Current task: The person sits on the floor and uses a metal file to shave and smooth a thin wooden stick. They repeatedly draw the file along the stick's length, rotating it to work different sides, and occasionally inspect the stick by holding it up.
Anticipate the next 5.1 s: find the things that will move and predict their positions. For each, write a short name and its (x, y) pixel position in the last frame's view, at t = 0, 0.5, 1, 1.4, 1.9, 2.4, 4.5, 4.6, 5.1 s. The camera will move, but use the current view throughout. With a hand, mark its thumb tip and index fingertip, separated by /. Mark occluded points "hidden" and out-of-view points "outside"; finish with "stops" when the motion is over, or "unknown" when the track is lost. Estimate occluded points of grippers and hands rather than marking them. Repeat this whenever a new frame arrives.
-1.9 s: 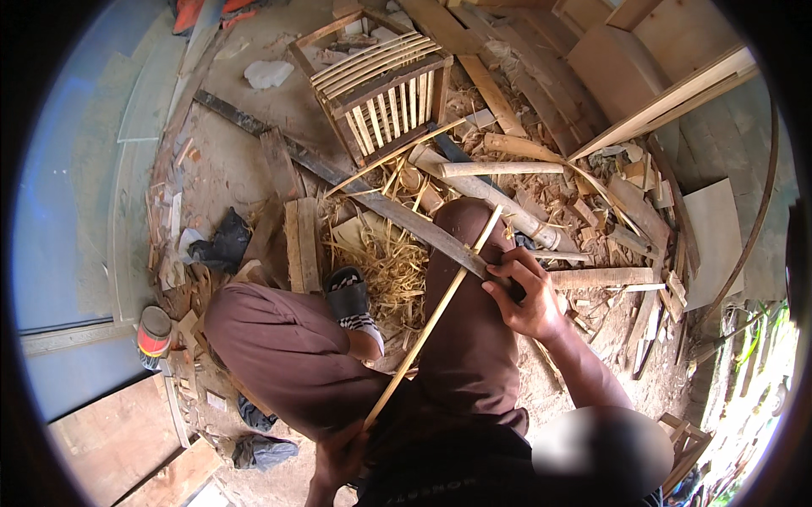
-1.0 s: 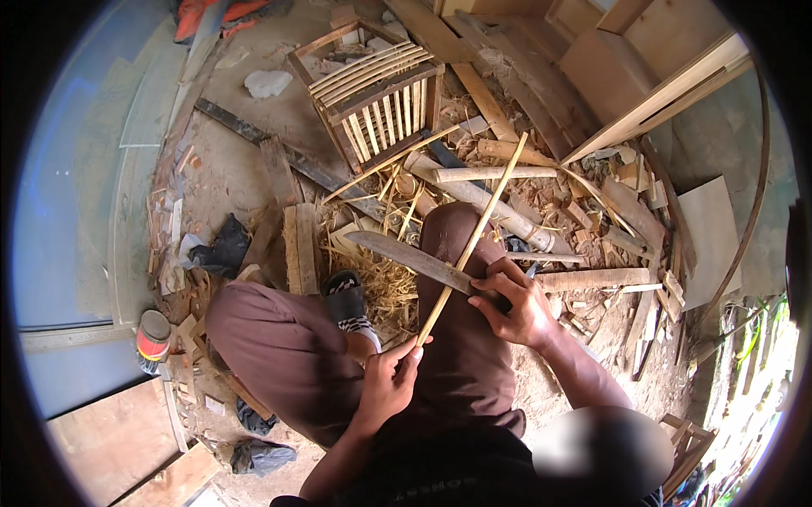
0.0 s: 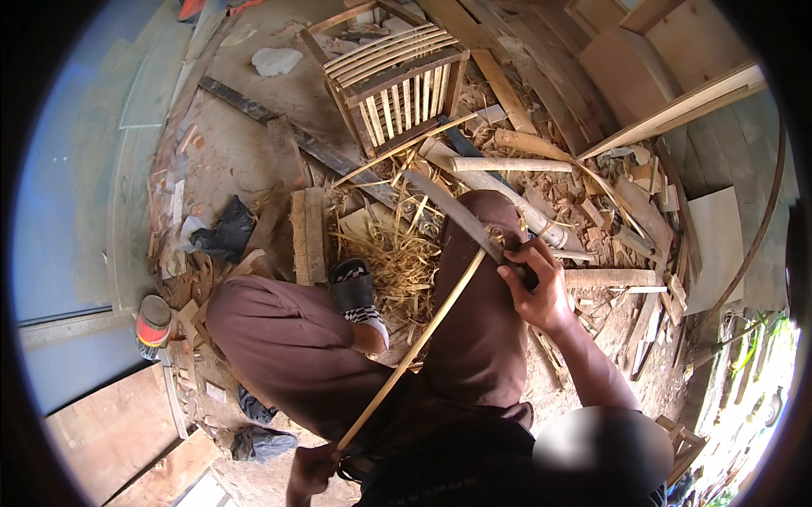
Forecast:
thin wooden stick: (414, 351) (370, 115) (416, 148) (417, 155) (396, 161) (344, 89) (448, 144) (450, 168) (475, 203)
long metal blade with wooden handle: (475, 229) (554, 126) (545, 144) (535, 146) (537, 155) (511, 158) (510, 165) (543, 185) (566, 203)
left hand: (335, 455)/(341, 449) (263, 278)/(261, 262) (277, 232)/(285, 209) (275, 235)/(287, 213) (263, 221)/(255, 216) (291, 158)/(283, 155) (375, 243)/(394, 244) (382, 274)/(403, 259) (430, 296)/(441, 286)
right hand: (504, 270)/(511, 256) (541, 133)/(516, 135) (546, 131)/(530, 115) (533, 127)/(517, 118) (532, 130)/(526, 138) (503, 135)/(496, 136) (508, 138)/(498, 132) (549, 145)/(544, 145) (567, 228)/(551, 227)

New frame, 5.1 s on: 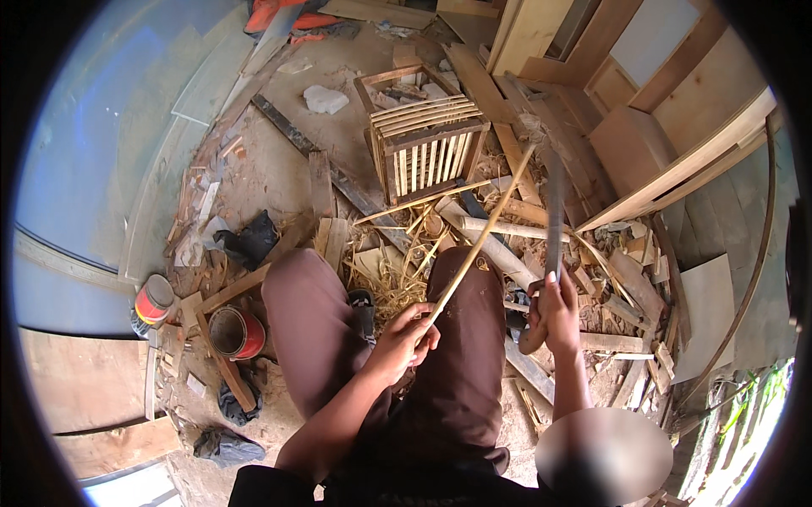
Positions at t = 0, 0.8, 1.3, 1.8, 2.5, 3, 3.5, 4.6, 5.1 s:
thin wooden stick: (477, 246) (493, 240) (487, 256) (434, 312) (417, 326) (463, 316) (468, 316) (441, 318) (396, 315)
long metal blade with wooden handle: (553, 253) (439, 293) (442, 291) (452, 282) (524, 264) (468, 270) (452, 287) (439, 282) (488, 259)
left hand: (429, 318)/(440, 313) (448, 303)/(449, 308) (424, 330)/(424, 339) (342, 402)/(343, 408) (325, 422)/(329, 422) (434, 351)/(441, 348) (451, 346)/(458, 328) (383, 390)/(390, 374) (337, 411)/(345, 399)
right hand: (552, 274)/(539, 274) (477, 330)/(469, 307) (484, 327)/(476, 303) (490, 321)/(484, 298) (527, 302)/(525, 286) (495, 313)/(492, 290) (491, 327)/(487, 303) (479, 321)/(475, 297) (508, 298)/(509, 276)

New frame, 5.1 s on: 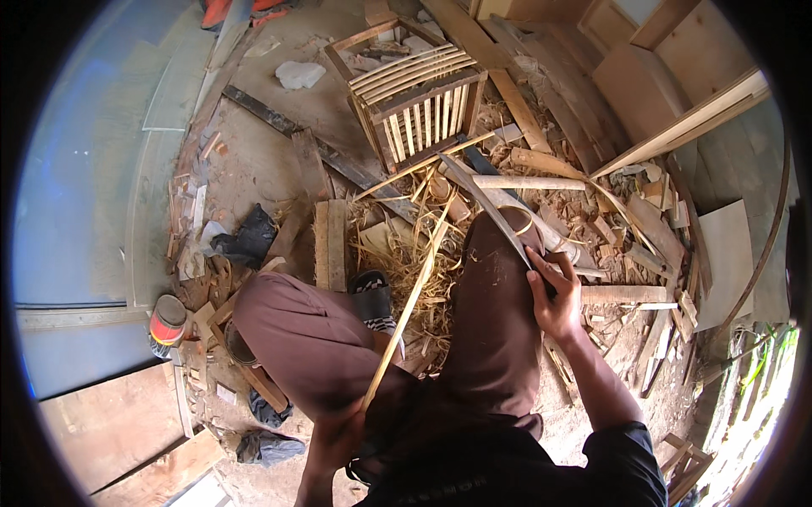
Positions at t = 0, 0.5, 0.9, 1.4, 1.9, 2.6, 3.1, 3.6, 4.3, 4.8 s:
thin wooden stick: (411, 303) (482, 279) (468, 302) (442, 328) (454, 289) (468, 306) (443, 335) (469, 286) (445, 326) (481, 275)
long metal blade with wooden handle: (505, 229) (470, 258) (466, 262) (465, 260) (510, 235) (464, 253) (465, 249) (462, 257) (471, 247) (462, 263)
left hand: (366, 416)/(371, 400) (442, 351)/(448, 331) (425, 381)/(434, 361) (384, 421)/(390, 404) (413, 375)/(418, 355) (423, 384)/(429, 365) (387, 426)/(391, 410) (429, 370)/(435, 353) (394, 413)/(394, 400) (449, 359)/(453, 337)
right hand: (532, 272)/(530, 247) (509, 296)/(514, 284) (508, 299)/(514, 286) (513, 285)/(519, 276) (528, 272)/(533, 261) (506, 288)/(513, 277) (505, 281)/(513, 270) (503, 290)/(509, 277) (513, 280)/(520, 270) (505, 294)/(511, 281)

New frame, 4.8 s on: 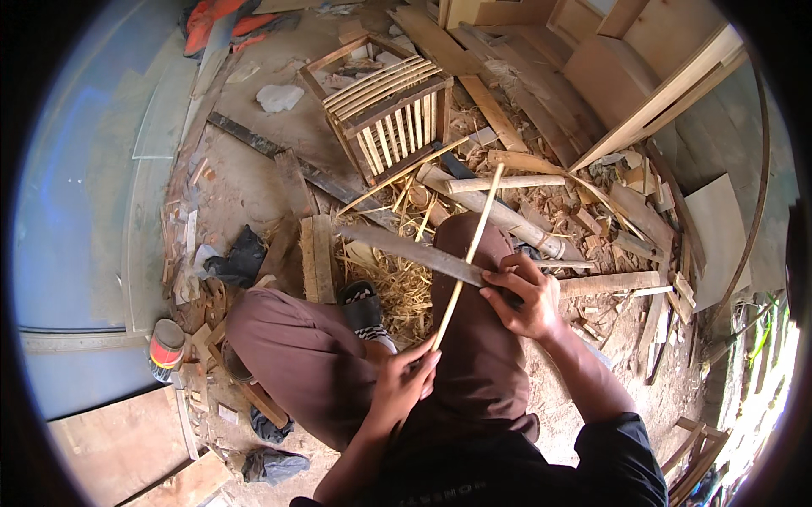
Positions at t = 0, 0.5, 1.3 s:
thin wooden stick: (463, 274) (476, 266) (478, 234)
left hand: (438, 358)/(441, 337) (466, 300)/(470, 302) (458, 297)/(462, 296)
right hand: (487, 290)/(491, 277) (491, 306)/(492, 289) (488, 307)/(488, 289)

